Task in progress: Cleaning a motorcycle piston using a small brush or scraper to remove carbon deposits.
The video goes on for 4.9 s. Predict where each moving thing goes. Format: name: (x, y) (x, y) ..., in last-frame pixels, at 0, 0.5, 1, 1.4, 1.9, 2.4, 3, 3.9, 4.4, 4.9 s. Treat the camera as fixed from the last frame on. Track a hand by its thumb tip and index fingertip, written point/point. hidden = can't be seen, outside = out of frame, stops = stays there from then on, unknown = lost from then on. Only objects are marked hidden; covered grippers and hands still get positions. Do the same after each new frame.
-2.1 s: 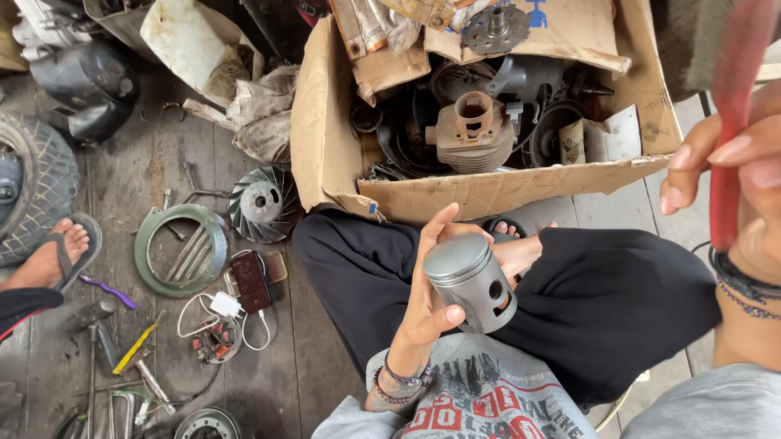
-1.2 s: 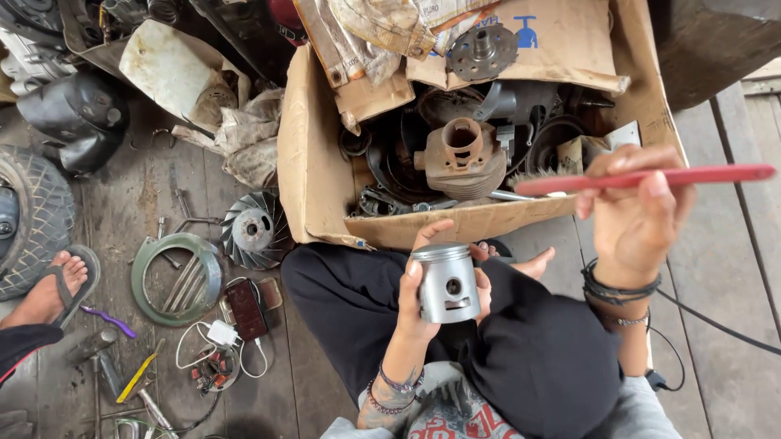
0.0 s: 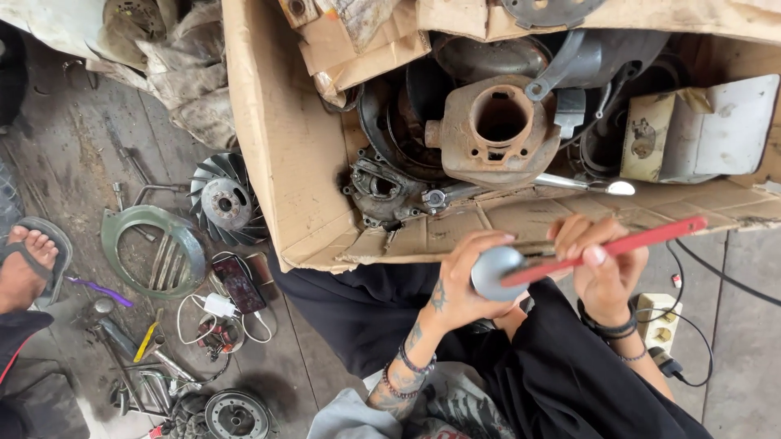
silver metal piston: (499, 273) (489, 282) (480, 294) (477, 301) (478, 301) outside (465, 401) outside outside outside
red-handled wire brush: (603, 250) (580, 278) (568, 275) (544, 294) (578, 276) outside outside outside outside outside
left hand: (524, 290)/(512, 238) (519, 297)/(493, 248) (513, 314)/(481, 262) (515, 321)/(481, 272) (513, 327)/(470, 266) outside/(530, 395) (406, 416)/(464, 344) (399, 433)/(442, 418) outside/(430, 414) outside
right hand: (591, 245)/(572, 256) (564, 273)/(542, 281) (559, 268)/(536, 280) (530, 293)/(518, 306) (558, 274)/(536, 285) outside outside outside outside outside

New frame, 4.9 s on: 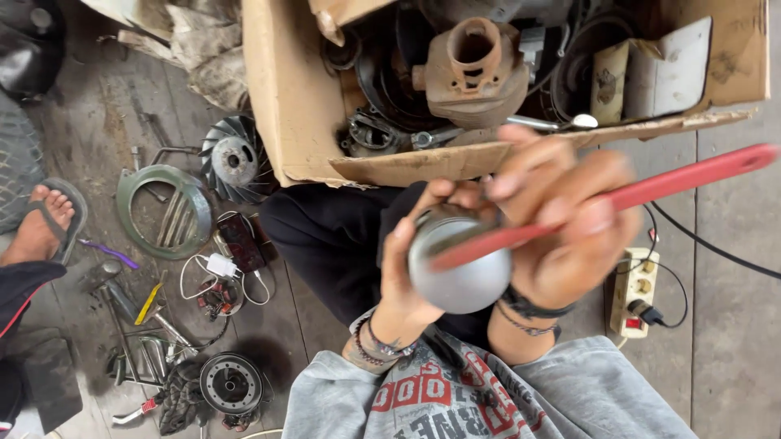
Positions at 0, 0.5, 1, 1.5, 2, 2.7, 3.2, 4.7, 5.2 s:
silver metal piston: (458, 260) (477, 247) (461, 206) (460, 200) (474, 196) (483, 209) (479, 224) stops
red-handled wire brush: (604, 206) (654, 225) (566, 237) (640, 202) (617, 247) (642, 250) (616, 274) (667, 234) (645, 231)
left hand: (407, 223)/(449, 191) (423, 221)/(467, 183) (411, 186)/(480, 163) (410, 198)/(472, 162) (402, 191)/(472, 168) (415, 193)/(499, 159) (418, 201)/(486, 144) (423, 223)/(504, 145) (431, 228)/(493, 151)
right hand: (599, 198)/(559, 210) (664, 218)/(621, 220) (553, 233)/(519, 243) (668, 206)/(608, 196) (642, 255)/(574, 237) (661, 260)/(611, 236) (615, 283)/(574, 276) (690, 236)/(642, 225) (650, 224)/(615, 232)

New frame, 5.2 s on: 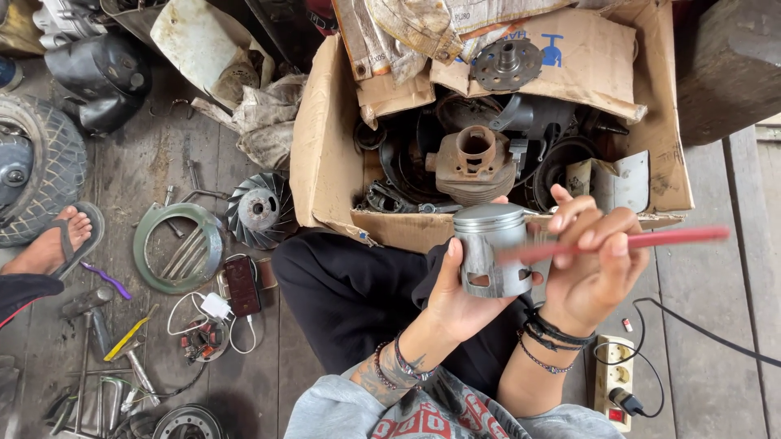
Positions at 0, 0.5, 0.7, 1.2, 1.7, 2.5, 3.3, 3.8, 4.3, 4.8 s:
silver metal piston: (492, 250) (497, 250) (494, 255) (493, 255) (494, 251) (482, 258) (504, 224) (503, 243) (498, 249) (523, 247)
red-handled wire brush: (613, 244) (616, 243) (615, 261) (616, 260) (607, 244) (617, 249) (619, 256) (640, 253) (650, 263) (659, 271)
left hand: (453, 243)/(503, 198) (455, 242)/(510, 199) (456, 246)/(512, 200) (457, 247)/(511, 204) (454, 241)/(509, 200) (435, 224)/(506, 188) (453, 222)/(526, 203) (465, 248)/(529, 222) (456, 245)/(516, 199) (507, 282)/(506, 191)
right hand: (615, 235)/(593, 248) (624, 238)/(596, 241) (616, 253)/(587, 275) (616, 250)/(587, 272) (617, 243)/(584, 245) (633, 234)/(593, 251) (626, 252)/(593, 262) (659, 258)/(621, 254) (677, 262)/(637, 261) (681, 262)/(632, 279)

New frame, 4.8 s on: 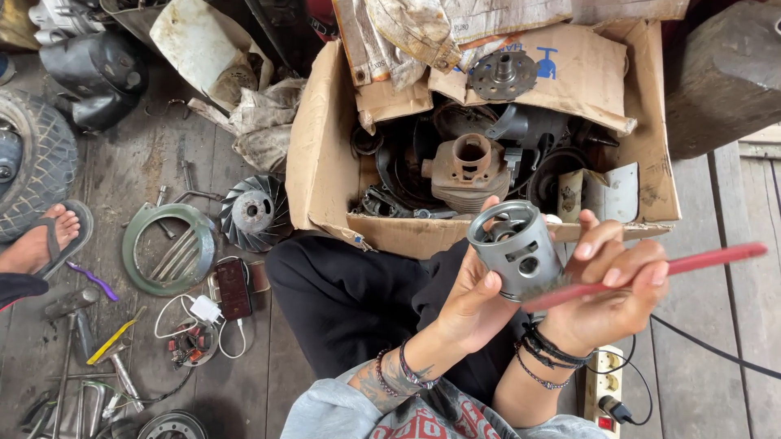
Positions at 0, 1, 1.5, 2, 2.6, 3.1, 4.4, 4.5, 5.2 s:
silver metal piston: (515, 251) (507, 262) (509, 261) (505, 274) (505, 277) (455, 285) (456, 277) (459, 276) (465, 282)
red-handled wire brush: (646, 276) (639, 277) (652, 277) (630, 287) (668, 308) (663, 397) (612, 371) (619, 374) (603, 290)
left hand: (499, 286)/(498, 197) (487, 287)/(501, 208) (488, 288)/(501, 206) (470, 292)/(513, 221) (517, 326)/(479, 221) (497, 313)/(422, 261) (487, 314)/(449, 232) (484, 316)/(454, 231) (448, 301)/(485, 239)
right hand: (666, 267)/(620, 283) (665, 281)/(610, 283) (686, 281)/(630, 280) (666, 289)/(609, 295) (720, 299)/(669, 313) (638, 407)/(597, 435) (578, 386)/(557, 399) (576, 389)/(557, 403) (632, 270)/(591, 299)

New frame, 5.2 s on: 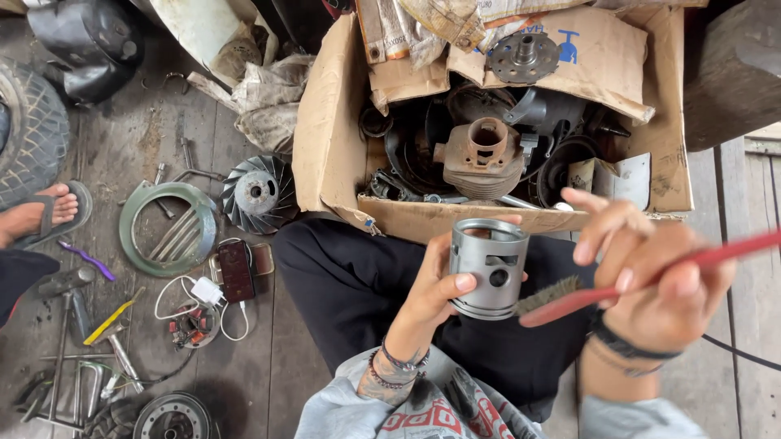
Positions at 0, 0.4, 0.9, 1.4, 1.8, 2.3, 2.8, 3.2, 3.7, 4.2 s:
silver metal piston: (487, 268) (502, 276) (519, 274) (505, 280) (502, 285) (506, 274) (501, 271) (489, 275) (483, 263) (481, 272)
red-handled wire brush: (653, 279) (574, 163) (613, 215) (669, 192) (674, 211) (693, 212) (614, 287) (604, 258) (568, 279) (576, 258)
left hand: (472, 287)/(508, 225) (473, 275)/(528, 226) (476, 266)/(541, 213) (447, 298)/(545, 241) (450, 303)/(543, 247) (480, 312)/(511, 208) (448, 300)/(517, 202) (471, 331)/(509, 213) (493, 327)/(482, 195) (482, 340)/(479, 194)
right hand: (691, 259)/(635, 288) (586, 129)/(569, 186) (609, 206)/(578, 238) (665, 182)/(591, 187) (665, 202)/(588, 202) (696, 229)/(714, 206) (669, 305)/(584, 290) (603, 272)/(600, 240) (563, 287)/(554, 275) (574, 262)/(574, 250)

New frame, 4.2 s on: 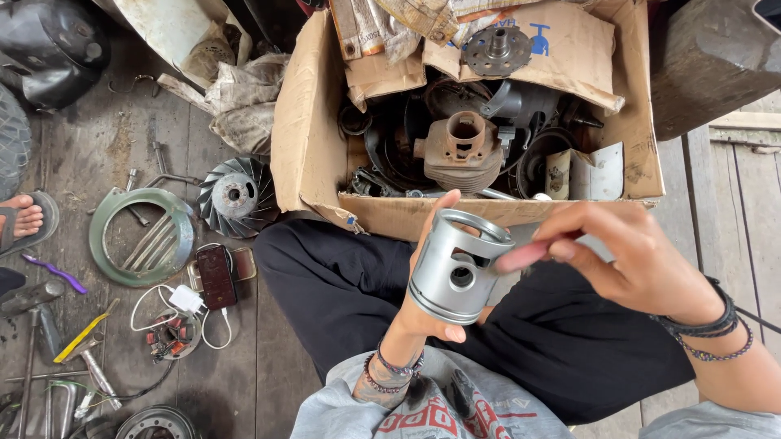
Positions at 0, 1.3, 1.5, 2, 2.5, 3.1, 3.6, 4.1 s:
red-handled wire brush: (549, 248) (603, 227) (565, 262) (588, 240) (554, 265) (544, 277) (540, 291) (555, 259)
left hand: (463, 333)/(453, 191) (457, 342)/(465, 204) (472, 336)/(470, 203) (486, 342)/(454, 204) (501, 328)/(435, 204) (500, 294)/(410, 222) (495, 314)/(420, 204) (507, 319)/(439, 212)
right hand: (547, 251)/(547, 239) (545, 260)/(575, 248) (515, 308)/(540, 286) (539, 273)/(563, 254) (543, 279)/(550, 260) (542, 286)/(541, 273) (534, 300)/(527, 281) (543, 263)/(552, 254)

